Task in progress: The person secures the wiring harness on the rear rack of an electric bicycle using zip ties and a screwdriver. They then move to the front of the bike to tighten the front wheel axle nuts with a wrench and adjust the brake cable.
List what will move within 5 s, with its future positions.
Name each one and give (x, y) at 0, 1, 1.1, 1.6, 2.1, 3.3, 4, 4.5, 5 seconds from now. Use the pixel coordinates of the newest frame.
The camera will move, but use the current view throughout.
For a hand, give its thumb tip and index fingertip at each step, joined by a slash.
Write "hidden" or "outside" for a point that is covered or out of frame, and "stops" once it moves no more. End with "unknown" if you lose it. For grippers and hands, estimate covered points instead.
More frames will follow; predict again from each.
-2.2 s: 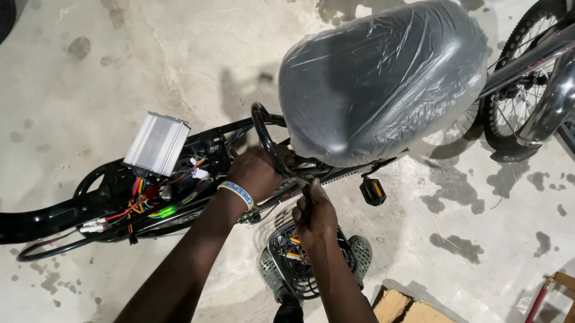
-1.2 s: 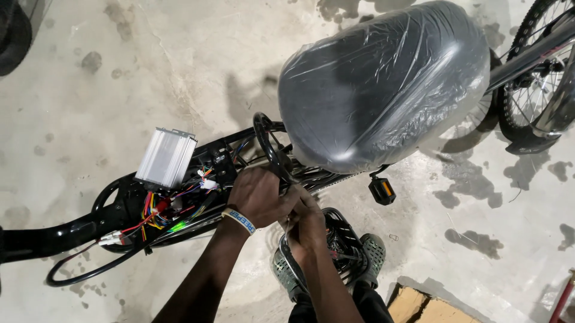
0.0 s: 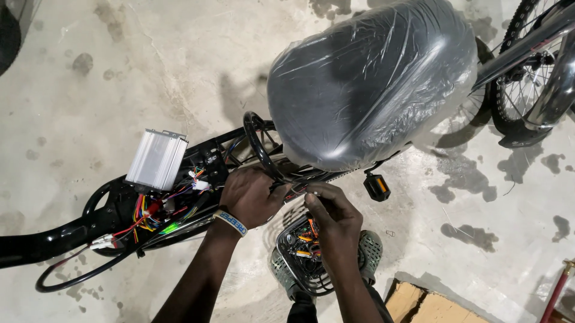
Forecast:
white zip tie: (296, 192) (293, 197) (293, 195) (294, 185) (298, 184) (304, 177) (300, 178) stops
left hand: (289, 184)/(281, 180) (286, 182)/(266, 186) (285, 183)/(263, 190) (294, 181)/(267, 192) (290, 182)/(271, 190) (292, 178)/(283, 174) (293, 180)/(277, 181) (292, 179)/(280, 176) (290, 178)/(266, 193)
right hand: (307, 198)/(308, 191) (306, 206)/(303, 204) (305, 209)/(302, 206) (309, 191)/(307, 193) (311, 183)/(311, 188) (310, 180)/(314, 177) (310, 189)/(313, 186) (306, 187)/(310, 183) (308, 181)/(310, 177)

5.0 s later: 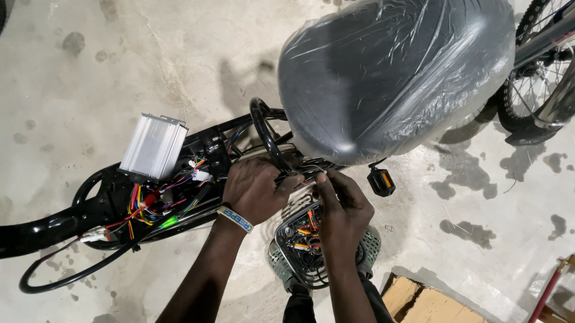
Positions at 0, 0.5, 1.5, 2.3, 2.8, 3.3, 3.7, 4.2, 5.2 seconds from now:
white zip tie: (312, 168) (310, 164) (307, 173) (304, 172) (306, 174) (311, 176) (304, 181) (304, 178) (302, 176)
left hand: (300, 172)/(273, 188) (295, 174)/(276, 188) (304, 170)/(298, 158) (307, 174)/(280, 181) (312, 178)/(291, 169) (307, 176)/(294, 156) (301, 174)/(292, 164) (294, 171)/(279, 181) (296, 176)/(276, 182)
right hand: (321, 176)/(323, 171) (317, 173)/(318, 168) (308, 181)/(312, 179) (309, 175)/(310, 172) (315, 179)/(315, 178) (334, 200)/(335, 196) (335, 194)/(335, 204) (310, 189)/(300, 194) (327, 164)/(319, 173)

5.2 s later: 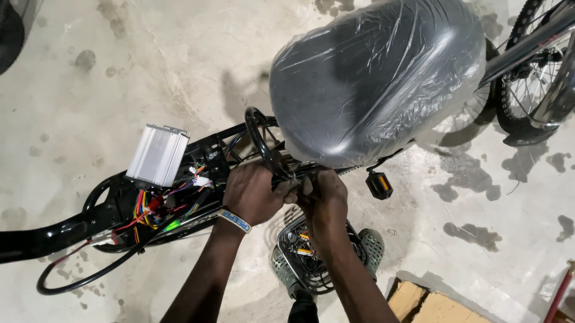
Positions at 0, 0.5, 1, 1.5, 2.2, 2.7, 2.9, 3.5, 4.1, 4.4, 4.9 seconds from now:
white zip tie: (295, 180) (294, 178) (299, 176) (313, 199) stops
black wire basket of tools: (316, 252) (316, 252) (316, 252) (316, 252) (316, 252) (323, 245) (325, 238) (328, 223) stops
left hand: (288, 181)/(270, 186) (277, 174)/(263, 186) (282, 174)/(268, 187) (284, 187)/(270, 193) (301, 233)/(303, 221) (294, 251)/(289, 247) (294, 246)/(292, 239) (316, 225)/(316, 222) (323, 218)/(324, 216) (323, 221)/(323, 217) (332, 233)/(334, 230)
right hand: (315, 167)/(307, 177) (330, 166)/(327, 178) (333, 162)/(329, 173) (370, 170)/(343, 180) (339, 226)/(340, 232) (343, 234)/(352, 227) (346, 227)/(352, 225) (357, 229)/(358, 226) (350, 217)/(350, 216) (349, 216)/(351, 221) (347, 237)/(351, 242)

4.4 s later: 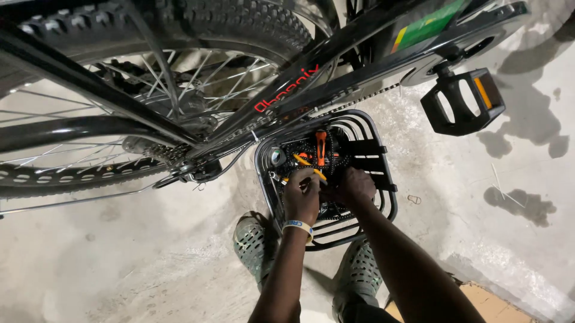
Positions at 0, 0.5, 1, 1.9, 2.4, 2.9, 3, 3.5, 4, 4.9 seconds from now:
white zip tie: hidden (347, 172) (377, 241) hidden hidden hidden hidden hidden (217, 228) (222, 218)
left hand: (314, 176)/(314, 169) (333, 197)/(336, 192) (369, 235)/(365, 240) unknown
right hand: (349, 172)/(350, 179) (363, 205)/(369, 215) (395, 294)/(419, 307) unknown

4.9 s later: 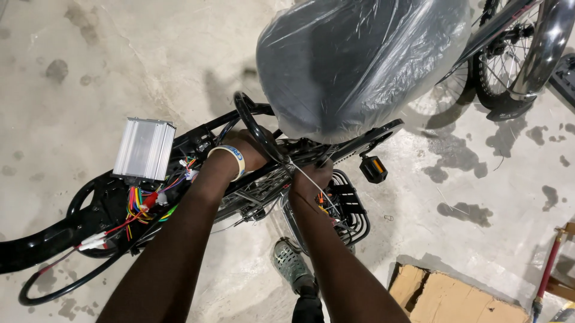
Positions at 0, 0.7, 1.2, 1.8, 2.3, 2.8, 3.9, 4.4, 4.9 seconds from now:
white zip tie: (288, 224) (290, 200) (292, 179) (286, 205) (282, 225) hidden (327, 178) (335, 165) (337, 159)
thin black cable: hidden (236, 127) (264, 134) (189, 98) (195, 82) (197, 97) (201, 108) stops
left hand: (265, 139)/(264, 143) (267, 130)/(261, 134) (265, 140)/(260, 138) (179, 123)/(174, 127) (198, 103)/(162, 83) (192, 114)/(202, 104) (324, 204)/(327, 201) (327, 175)/(329, 170) (330, 159)/(321, 145)
right hand: (309, 158)/(314, 155) (256, 175)/(256, 167) (273, 176)/(272, 171) (287, 170)/(290, 170) (266, 165)/(270, 167) (261, 152)/(263, 150) (342, 180)/(331, 180) (329, 169)/(326, 170) (327, 161)/(321, 159)

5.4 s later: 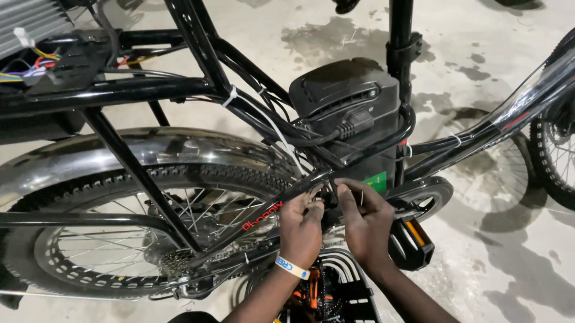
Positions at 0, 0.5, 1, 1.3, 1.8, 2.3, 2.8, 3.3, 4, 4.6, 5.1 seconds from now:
white zip tie: (329, 186) (332, 199) (338, 200) (359, 205) hidden hidden hidden (314, 126) (295, 112) (289, 112) (298, 166)
left hand: (320, 203)/(334, 188) (315, 215)/(316, 191) (276, 148)/(282, 151) (274, 136)/(287, 103) (248, 126)/(268, 102) (257, 117)/(251, 71) (249, 133)/(245, 109) (265, 137)/(254, 98) (252, 120)/(258, 109) (251, 121)/(230, 153) (269, 158)/(274, 161)
right hand: (343, 188)/(337, 183) (321, 191)/(323, 198) (326, 189)/(324, 192) (345, 186)/(345, 182) (307, 170)/(329, 138) (305, 154)/(265, 107) (276, 133)/(277, 117) (315, 142)/(306, 127) (278, 104)/(292, 121) (309, 125)/(312, 115) (297, 179)/(295, 158)

